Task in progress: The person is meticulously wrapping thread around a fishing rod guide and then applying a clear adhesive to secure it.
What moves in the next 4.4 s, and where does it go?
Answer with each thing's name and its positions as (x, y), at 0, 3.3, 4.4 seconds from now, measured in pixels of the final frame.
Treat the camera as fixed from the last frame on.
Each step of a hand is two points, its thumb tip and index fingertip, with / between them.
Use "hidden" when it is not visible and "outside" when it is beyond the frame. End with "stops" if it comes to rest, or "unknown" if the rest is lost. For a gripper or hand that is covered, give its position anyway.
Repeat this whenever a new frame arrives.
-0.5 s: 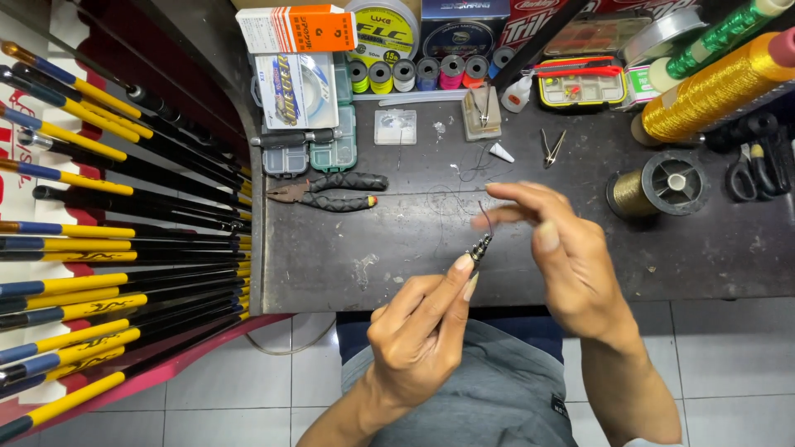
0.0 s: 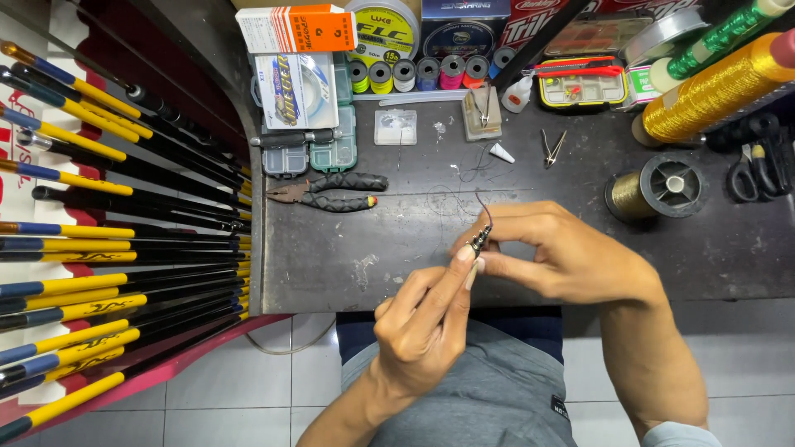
black telescopic fishing rod: (476, 246) (453, 234) (456, 223)
black spool of gold thread: (653, 189) (653, 189) (665, 171)
left hand: (468, 271)/(465, 252) (452, 259)/(445, 237) (453, 252)/(449, 229)
right hand: (474, 265)/(458, 260) (737, 295)/(727, 278) (617, 167)/(661, 135)

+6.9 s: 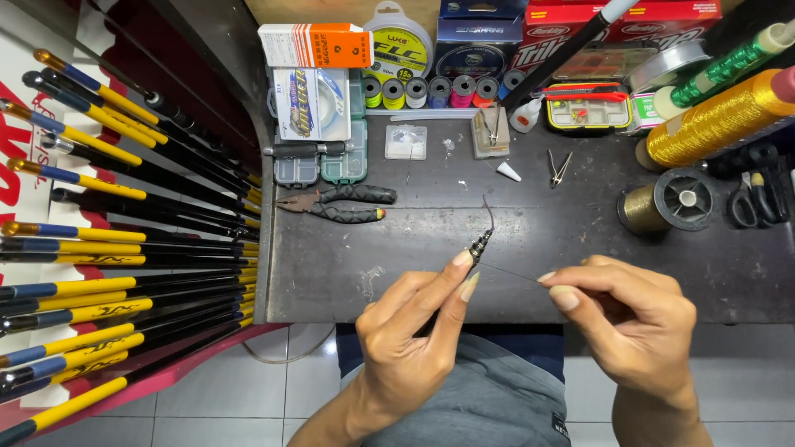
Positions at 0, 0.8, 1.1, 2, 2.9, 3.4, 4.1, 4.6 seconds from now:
black telescopic fishing rod: (475, 252) (472, 256) (475, 260) (481, 273) (489, 266) (492, 266) (451, 260) (463, 259)
thin strand of wrapping thread: (512, 273) (516, 277) (519, 278) (521, 283) (521, 286) (524, 285) (474, 265) (477, 262)
left hand: (469, 285)/(461, 259) (463, 293)/(457, 261) (465, 299)/(461, 265) (480, 304)/(473, 302) (483, 293)/(476, 271) (484, 293)/(484, 274) (445, 290)/(439, 270) (454, 290)/(451, 267)
right hand: (554, 287)/(548, 287) (567, 284)/(564, 281) (574, 287)/(573, 281) (565, 292)/(566, 287) (561, 297)/(559, 288) (564, 297)/(560, 291) (554, 275)/(550, 252) (544, 288)/(474, 242)

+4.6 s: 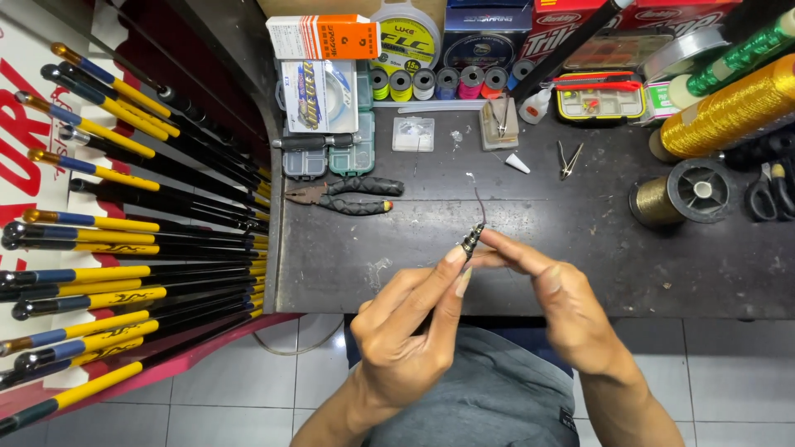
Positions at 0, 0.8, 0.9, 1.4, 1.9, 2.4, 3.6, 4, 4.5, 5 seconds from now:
black telescopic fishing rod: (467, 247) (468, 242) (468, 242) (475, 242) (480, 249) (475, 259) (488, 269) (488, 267) (492, 266) (496, 268)
thin strand of wrapping thread: (482, 251) (484, 240) (495, 231) (494, 242) (526, 238) (531, 241) (541, 241) stops
left hand: (458, 279)/(455, 255) (457, 272)/(455, 251) (460, 271)/(455, 249) (461, 269)/(464, 251) (469, 279)/(467, 258) (460, 295)/(461, 256) (497, 299)/(473, 286) (488, 293)/(481, 286) (490, 289)/(491, 286) (501, 295)/(491, 285)
right hand: (549, 277)/(480, 233) (540, 241)/(480, 213) (521, 239)/(481, 226) (518, 242)/(511, 244) (528, 270)/(529, 217) (558, 271)/(556, 214) (557, 271)/(552, 214) (562, 268)/(561, 213) (560, 268)/(554, 203) (555, 269)/(549, 203)

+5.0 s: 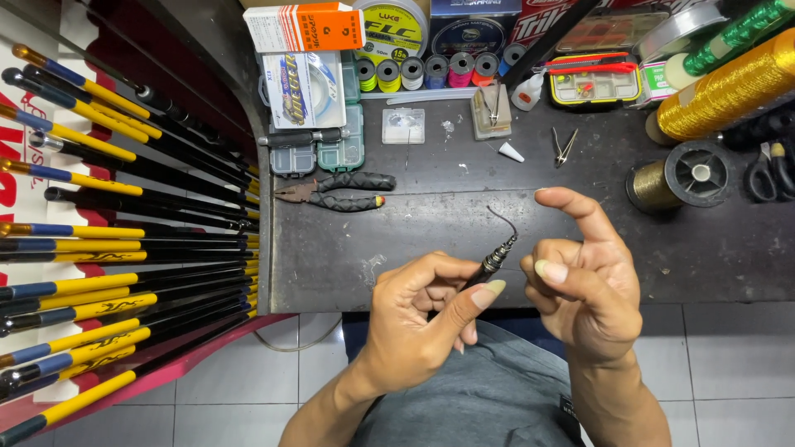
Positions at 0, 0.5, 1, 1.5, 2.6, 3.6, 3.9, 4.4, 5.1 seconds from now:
black telescopic fishing rod: (488, 266) (492, 272) (493, 267) (468, 253) (470, 254) (481, 258) (481, 258) (480, 258) (450, 247)
silver nail clipper: (563, 148) (563, 148) (563, 148) (563, 148) (515, 307) (536, 273) (535, 277) (532, 281) (581, 234)
left hand: (494, 294)/(484, 283) (518, 304)/(507, 271) (522, 278)/(518, 278) (496, 262)/(491, 268) (494, 254)/(490, 263) (492, 260)/(492, 249) (495, 260)/(491, 252) (492, 262)/(489, 253) (474, 248)/(471, 246)
right hand: (549, 265)/(542, 196) (545, 268)/(538, 201) (546, 268)/(536, 204) (533, 231)/(525, 205) (514, 325)/(525, 334) (536, 305)/(586, 275) (528, 311)/(584, 282) (528, 309)/(581, 287) (586, 229)/(614, 197)

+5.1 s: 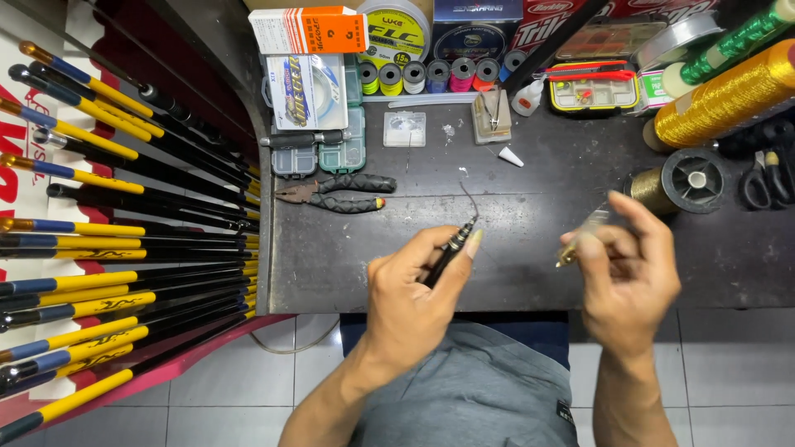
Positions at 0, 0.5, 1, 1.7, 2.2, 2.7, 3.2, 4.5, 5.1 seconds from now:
black telescopic fishing rod: (452, 247) (402, 239) (436, 246) (482, 247) (483, 234) (491, 214) (494, 223) (512, 243) (516, 239)
silver nail clipper: (581, 236) (529, 232) stops
thin strand of wrapping thread: hidden hidden hidden (516, 257) (526, 249) (534, 234) (539, 241) (546, 255) (548, 255)
left hand: (476, 249)/(473, 247) (429, 238)/(429, 236) (463, 246)/(460, 250) (511, 257)/(504, 264) (508, 262)/(467, 245) (502, 239)/(474, 238) (507, 248)/(481, 246) (511, 268)/(515, 252) (515, 268)/(509, 233)
right hand: (586, 232)/(613, 201) (525, 230)/(539, 222) (623, 204)/(571, 191) (540, 269)/(520, 259) (566, 257)/(563, 262) (575, 245)/(574, 245) (578, 247)/(577, 250) (581, 265)/(581, 265) (583, 265)/(582, 265)

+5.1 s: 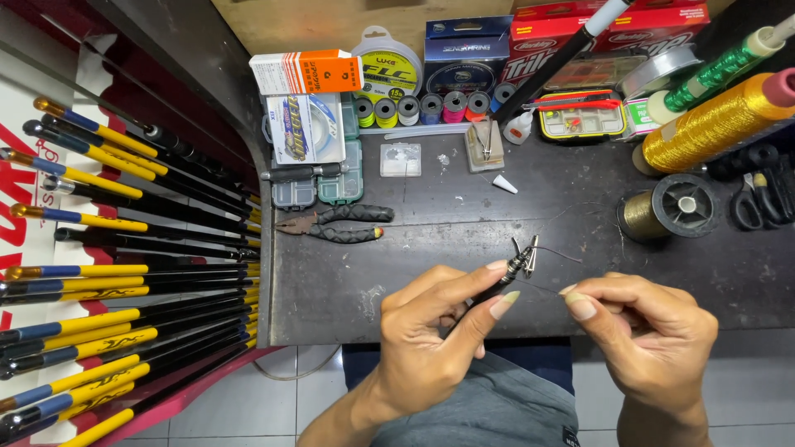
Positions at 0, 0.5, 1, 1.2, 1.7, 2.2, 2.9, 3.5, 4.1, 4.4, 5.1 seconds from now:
black telescopic fishing rod: (504, 278) (496, 276) (494, 278) (494, 279) (497, 284) (489, 277) (502, 281) (506, 292) (512, 301) stops
thin strand of wrapping thread: (540, 287) (538, 285) (538, 288) (538, 288) (535, 293) (532, 298) (536, 294) (537, 301) (540, 307) stops
left hand: (505, 306)/(497, 273) (492, 304)/(493, 263) (504, 309)/(478, 294) (502, 309)/(479, 297) (497, 309)/(493, 305) (500, 301)/(484, 281) (499, 308)/(492, 282) (492, 320)/(500, 283) (504, 326)/(513, 289) (495, 321)/(516, 282) (511, 330)/(505, 306)
right hand: (574, 297)/(574, 296) (579, 295)/(579, 294) (577, 296)/(577, 296) (578, 295)/(578, 295) (572, 299)/(573, 301) (578, 318)/(578, 317) (573, 305)/(574, 310) (571, 308)/(571, 310) (569, 310)/(569, 312) (565, 312)/(566, 314) (569, 316)/(570, 319)

